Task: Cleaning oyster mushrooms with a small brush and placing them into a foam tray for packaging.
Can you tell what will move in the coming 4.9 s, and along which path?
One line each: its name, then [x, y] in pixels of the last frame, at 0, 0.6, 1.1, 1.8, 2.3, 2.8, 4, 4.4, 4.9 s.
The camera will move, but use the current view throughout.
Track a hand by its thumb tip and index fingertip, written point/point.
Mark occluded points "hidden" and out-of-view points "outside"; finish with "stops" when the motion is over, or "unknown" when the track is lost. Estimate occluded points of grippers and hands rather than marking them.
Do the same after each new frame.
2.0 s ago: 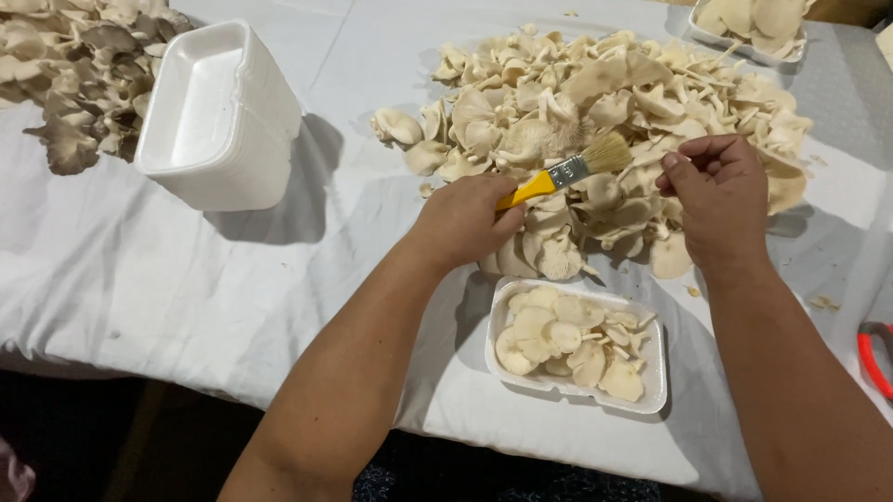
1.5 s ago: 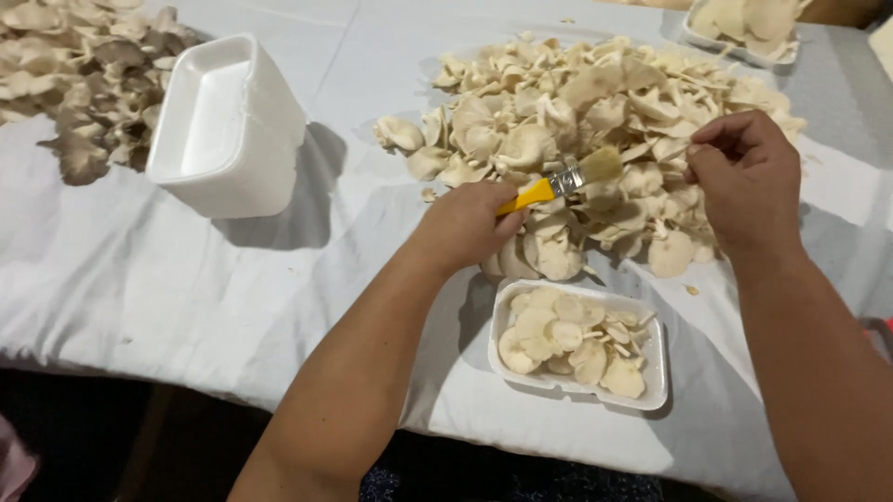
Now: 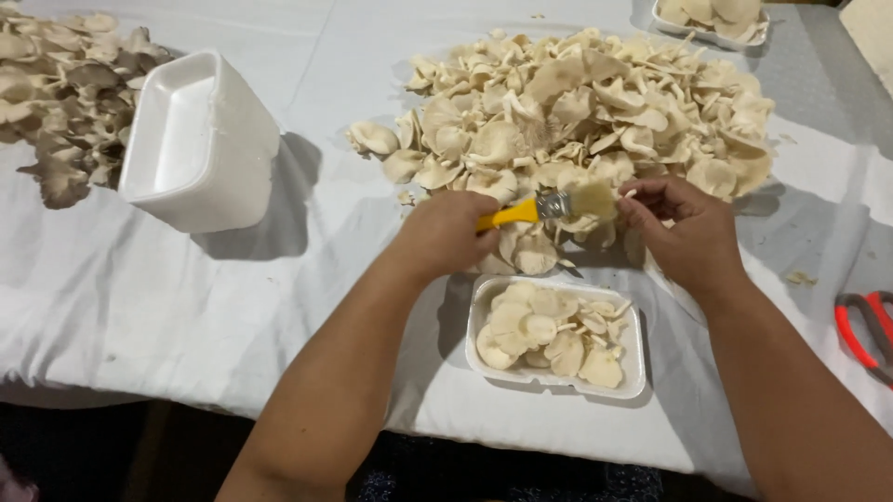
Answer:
yellow-handled brush: [551, 205] [535, 196] [552, 205] [567, 214] [551, 198] [565, 217] [532, 178] [534, 171] [529, 170]
small round oyster mushroom: [604, 199] [620, 195] [600, 202] [612, 197] [620, 193] hidden [585, 345] stops
left hand: [503, 229]/[488, 242] [479, 223]/[469, 230] [492, 229]/[484, 236] [505, 233]/[496, 240] [492, 226]/[481, 231] [500, 237]/[492, 245] [477, 208]/[483, 200] [476, 205]/[465, 208] [475, 204]/[481, 195]
right hand: [625, 203]/[628, 189] [641, 193]/[643, 180] [625, 209]/[624, 195] [620, 219]/[614, 200] [642, 196]/[644, 183] [624, 218]/[620, 202] [618, 346]/[608, 330] [651, 202]/[657, 193] [651, 194]/[634, 166]

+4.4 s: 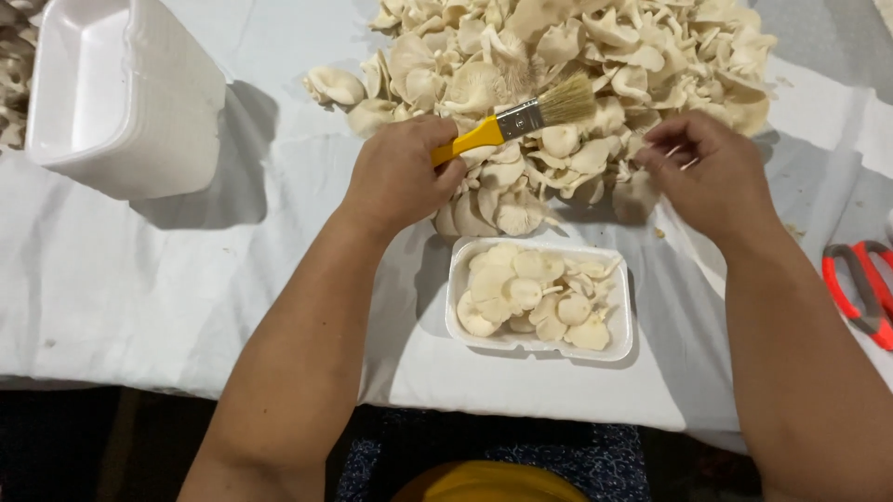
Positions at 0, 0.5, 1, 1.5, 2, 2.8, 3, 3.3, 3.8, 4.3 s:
yellow-handled brush: [518, 120] [512, 119] [525, 130] [636, 220] [525, 84] [552, 149] [554, 155] [555, 166] stops
flat cream oyster mushroom: [632, 84] [632, 84] [634, 99] [554, 141] [575, 143] [665, 129] [653, 132] [644, 128] [657, 123] [647, 127]
left hand: [454, 160]/[442, 163] [453, 159]/[460, 149] [469, 169]/[468, 162] [580, 264]/[592, 262] [498, 164]/[500, 161] [489, 180]/[481, 186] [491, 187]/[482, 192] [492, 196]/[480, 197] stops
right hand: [643, 154]/[650, 143] [643, 144]/[625, 113] [646, 138]/[651, 102] [556, 200]/[578, 123] [596, 184]/[601, 138] [643, 137]/[672, 121] [632, 144]/[660, 125] [632, 143]/[658, 125] [649, 138]/[668, 119] [664, 132]/[658, 118]

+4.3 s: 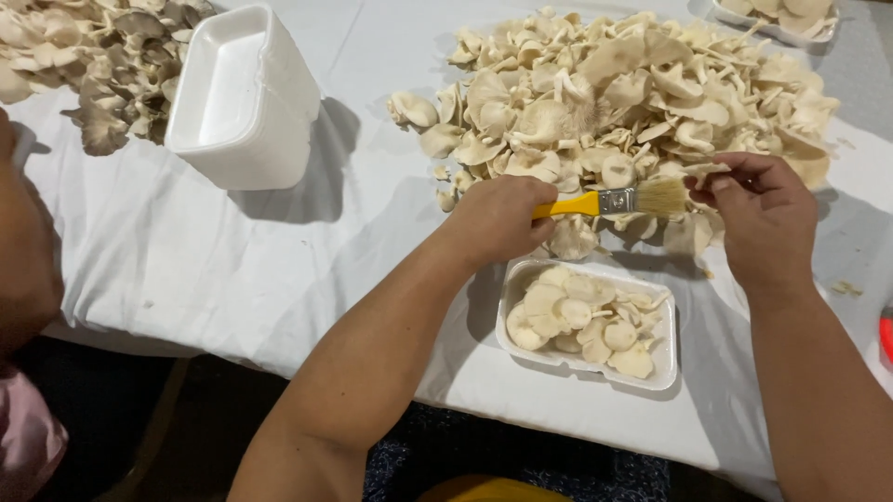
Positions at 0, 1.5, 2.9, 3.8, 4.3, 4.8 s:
yellow-handled brush: [614, 201] [600, 164] [613, 201] [606, 195] [570, 153] [510, 97]
flat cream oyster mushroom: [705, 172] [683, 186] [683, 181] [687, 182] [661, 208] [640, 296]
left hand: [549, 222]/[536, 224] [544, 198]/[525, 206] [549, 223]/[534, 224] [543, 216]/[536, 221] [520, 188]/[508, 188] [492, 135]/[472, 166]
right hand: [721, 178]/[716, 165] [693, 209]/[697, 196] [695, 196]/[722, 152] [695, 192]/[728, 159] [681, 226]/[678, 207] [659, 302]/[658, 299]

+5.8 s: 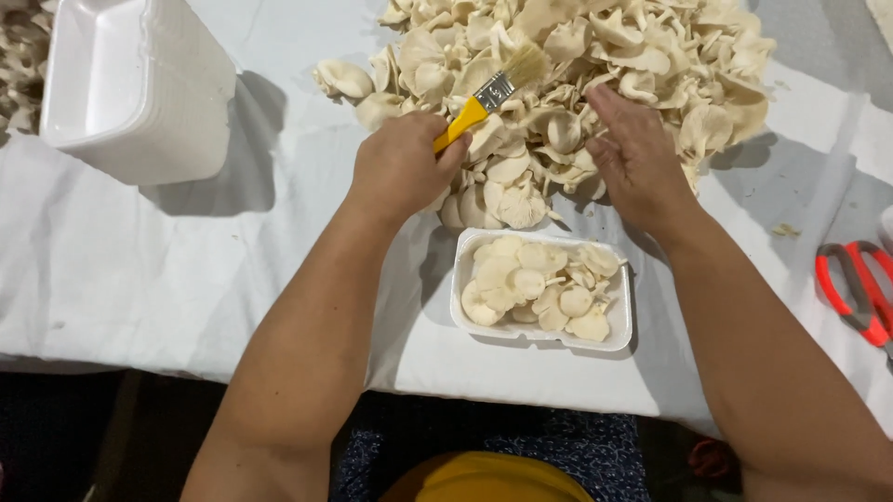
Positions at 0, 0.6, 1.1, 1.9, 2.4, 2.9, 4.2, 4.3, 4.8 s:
yellow-handled brush: [493, 93] [524, 120] [540, 131] [540, 131] [553, 159] [507, 126] [551, 171] [549, 170] [538, 160]
round thin-stemmed oyster mushroom: hidden [604, 125] [616, 117] [611, 134] [602, 136] [608, 137] [596, 150] [596, 148] [618, 135]
left hand: [463, 136]/[435, 165] [488, 161]/[467, 163] [504, 164]/[476, 177] [501, 165]/[482, 172] [506, 187]/[485, 194] [465, 167]/[454, 165] [493, 199]/[491, 186] [491, 198]/[490, 187] [478, 190]/[469, 192]
right hand: [592, 139]/[589, 92] [641, 130]/[631, 121] [631, 141]/[642, 114] [634, 144]/[651, 126] [624, 157]/[624, 147] [633, 146]/[639, 133] [625, 149]/[630, 139] [625, 150]/[630, 140] [645, 139]/[648, 122]

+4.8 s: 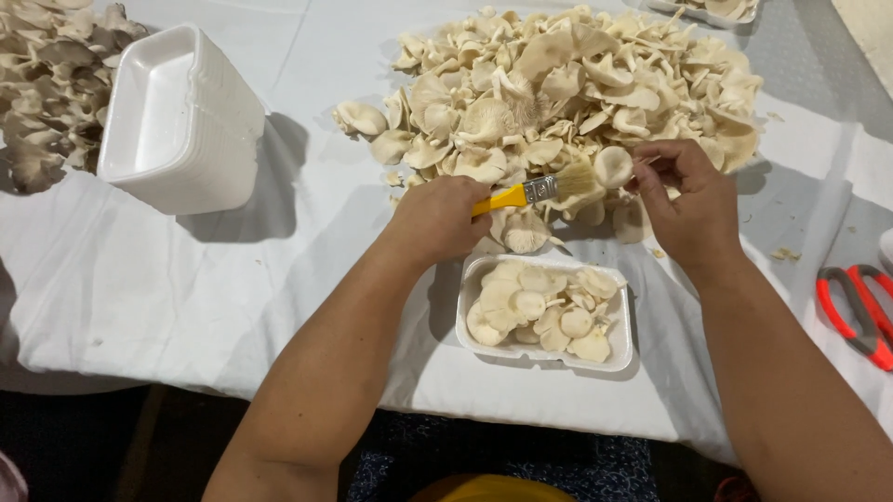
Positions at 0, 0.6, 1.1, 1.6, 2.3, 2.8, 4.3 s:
yellow-handled brush: [539, 190] [553, 196] [545, 189] [530, 178] [549, 194] [529, 182] [555, 202]
round thin-stemmed oyster mushroom: [613, 166] [599, 179] [599, 174] [615, 165] [592, 179] [598, 178] [596, 187]
left hand: [483, 217]/[475, 220] [497, 222]/[485, 225] [490, 218]/[481, 222] [480, 210]/[474, 209] [494, 221]/[482, 223] [481, 212]/[476, 212] [502, 228]/[487, 227]
right hand: [638, 169]/[640, 154] [621, 190]/[621, 168] [620, 182]/[625, 165] [638, 170]/[646, 154] [616, 186]/[619, 173] [616, 186]/[624, 172] [611, 204]/[609, 184]

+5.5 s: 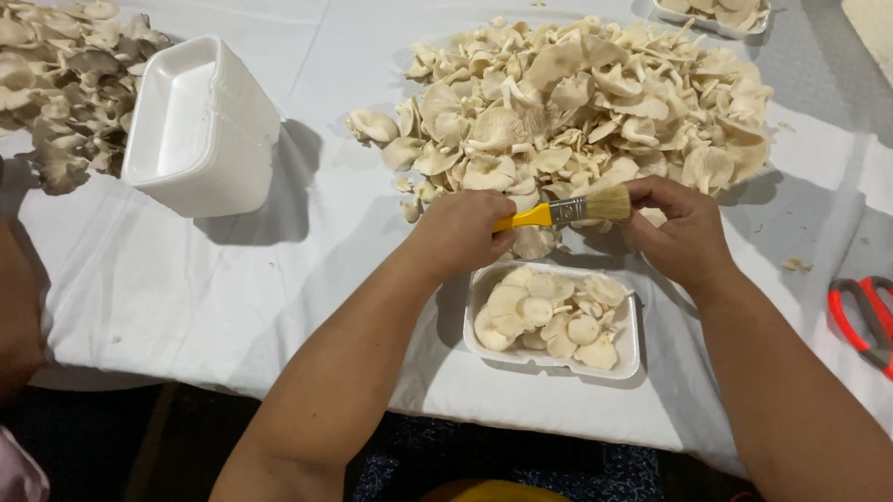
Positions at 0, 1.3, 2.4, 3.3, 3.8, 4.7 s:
yellow-handled brush: [567, 211] [534, 178] stops
round thin-stemmed oyster mushroom: [608, 197] [597, 197] [607, 192] [569, 315] stops
left hand: [508, 232]/[496, 234] [482, 209]/[471, 213] stops
right hand: [613, 209]/[612, 198] [623, 199]/[625, 192] [629, 192]/[632, 185] [595, 316]/[587, 314] [645, 194]/[647, 185] [641, 191]/[638, 193]

